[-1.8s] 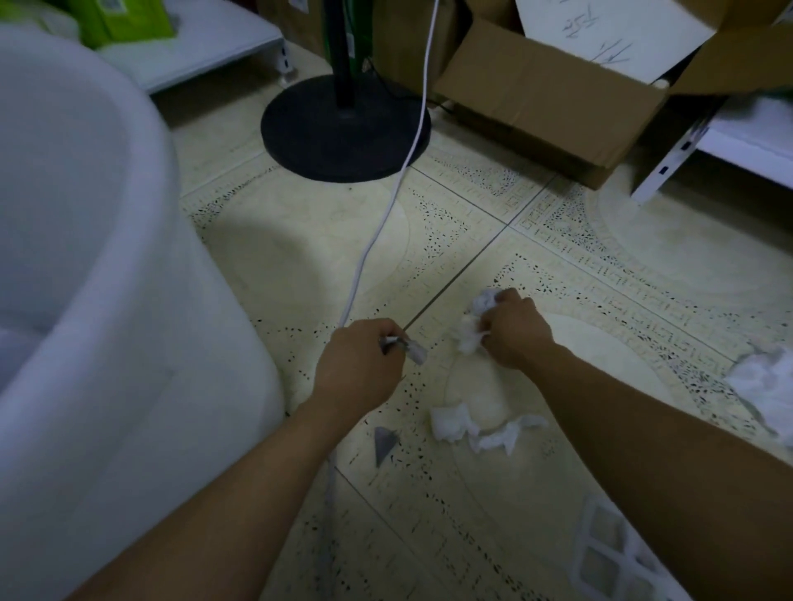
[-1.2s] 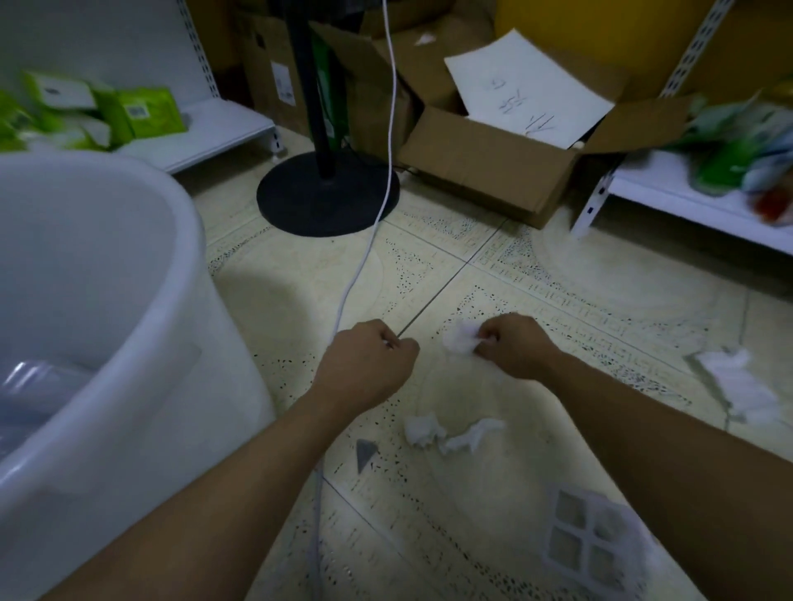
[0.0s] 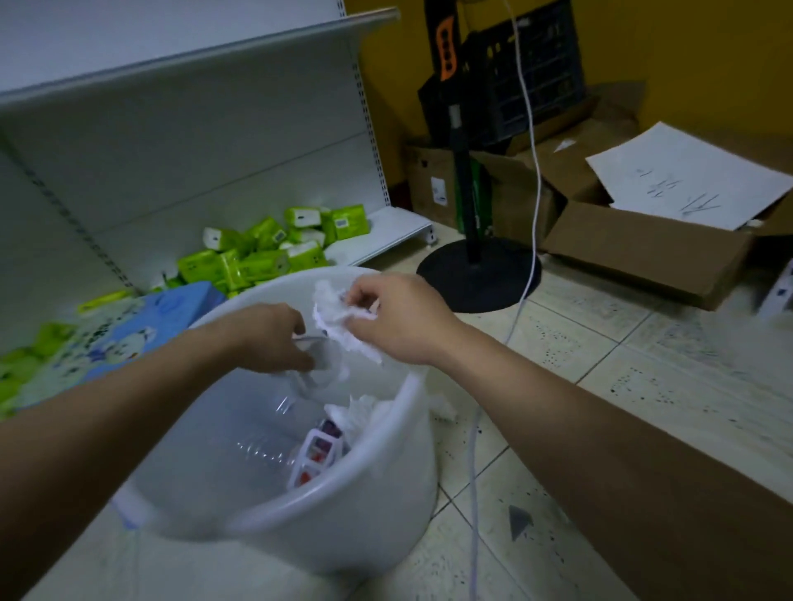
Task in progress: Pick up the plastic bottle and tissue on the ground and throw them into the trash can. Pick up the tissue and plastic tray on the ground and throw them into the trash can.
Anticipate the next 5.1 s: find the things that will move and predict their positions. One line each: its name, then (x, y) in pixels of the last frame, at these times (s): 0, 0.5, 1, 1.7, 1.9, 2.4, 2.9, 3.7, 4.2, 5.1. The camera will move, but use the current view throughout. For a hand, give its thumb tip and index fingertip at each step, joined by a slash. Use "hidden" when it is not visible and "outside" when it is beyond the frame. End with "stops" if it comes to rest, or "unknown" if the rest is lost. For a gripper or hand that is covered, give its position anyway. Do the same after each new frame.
thin white tissue wad: (441, 408) (441, 408) (441, 408) (441, 408) (468, 400) (524, 524) (509, 523) (526, 350) (323, 338) hidden
long twisted white tissue: (608, 519) (608, 519) (608, 519) (599, 508) (602, 518) (606, 509) (651, 519) (563, 364) (373, 319) hidden
left hand: (311, 357)/(301, 330) (523, 355)/(528, 325) (487, 483)/(472, 451) (477, 434)/(453, 417) (484, 420)/(467, 405) (529, 531)/(520, 496) (522, 539)/(505, 518) (540, 359)/(541, 325) (327, 351)/(329, 328) (754, 574)/(729, 529)
right hand: (346, 321)/(345, 311) (515, 351)/(510, 325) (603, 510)/(591, 459) (588, 518)/(586, 513) (607, 517)/(601, 510) (603, 501)/(602, 496) (638, 511)/(638, 500) (560, 371)/(555, 350) (358, 327)/(369, 319) outside/(790, 474)

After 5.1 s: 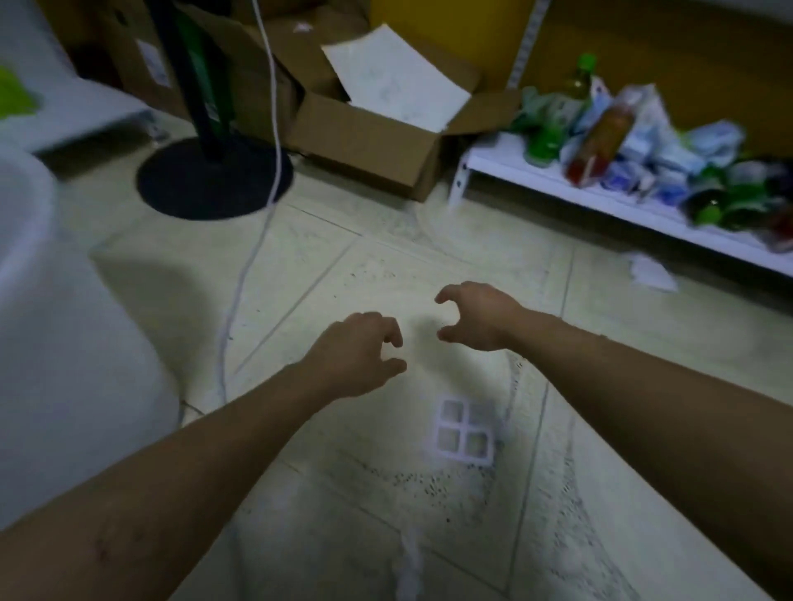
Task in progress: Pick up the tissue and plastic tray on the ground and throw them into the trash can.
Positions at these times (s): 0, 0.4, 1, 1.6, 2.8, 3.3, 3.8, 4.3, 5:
white plastic grid tray: (466, 430) (466, 430) (431, 471) (319, 306) hidden hidden hidden hidden hidden
large white tissue sheet: (652, 273) (652, 273) (652, 273) (652, 273) (652, 273) (652, 273) (652, 273) (652, 273) (591, 233)
small white tissue scrap: (409, 565) (409, 565) (393, 506) (268, 283) hidden hidden hidden hidden hidden
left hand: (409, 364)/(400, 341) (421, 542)/(441, 498) (388, 483)/(384, 481) (278, 273)/(280, 280) (207, 119)/(207, 93) (629, 198)/(618, 172) (645, 179)/(647, 161) (611, 220)/(611, 216) (579, 212)/(581, 194)
right hand: (436, 332)/(437, 295) (462, 451)/(466, 385) (443, 464)/(462, 429) (346, 303)/(341, 304) (266, 164)/(272, 119) (608, 258)/(618, 238) (642, 254)/(652, 247) (612, 267)/(625, 262) (601, 226)/(597, 212)

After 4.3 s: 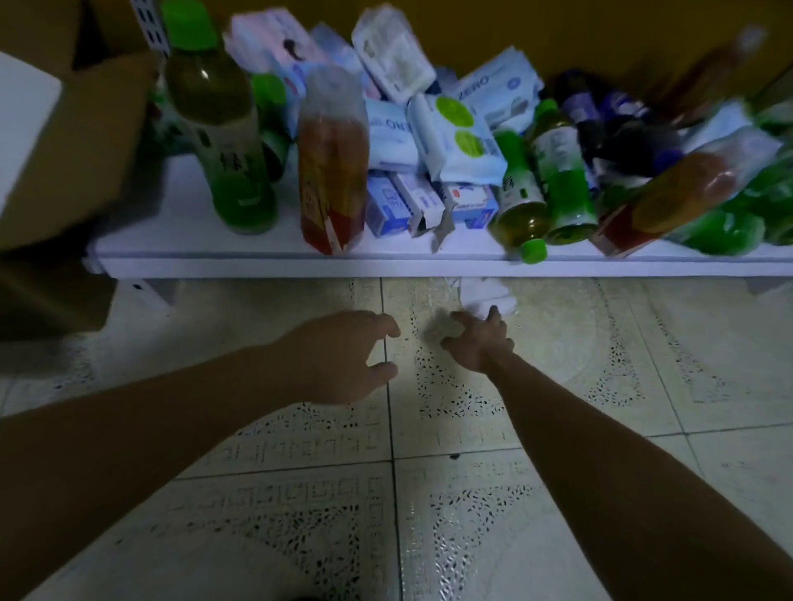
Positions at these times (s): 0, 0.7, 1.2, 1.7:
large white tissue sheet: (486, 296) (378, 394) hidden hidden
left hand: (402, 362)/(403, 325) (330, 429)/(330, 346) unknown
right hand: (439, 339)/(453, 310) (388, 390)/(367, 395) unknown

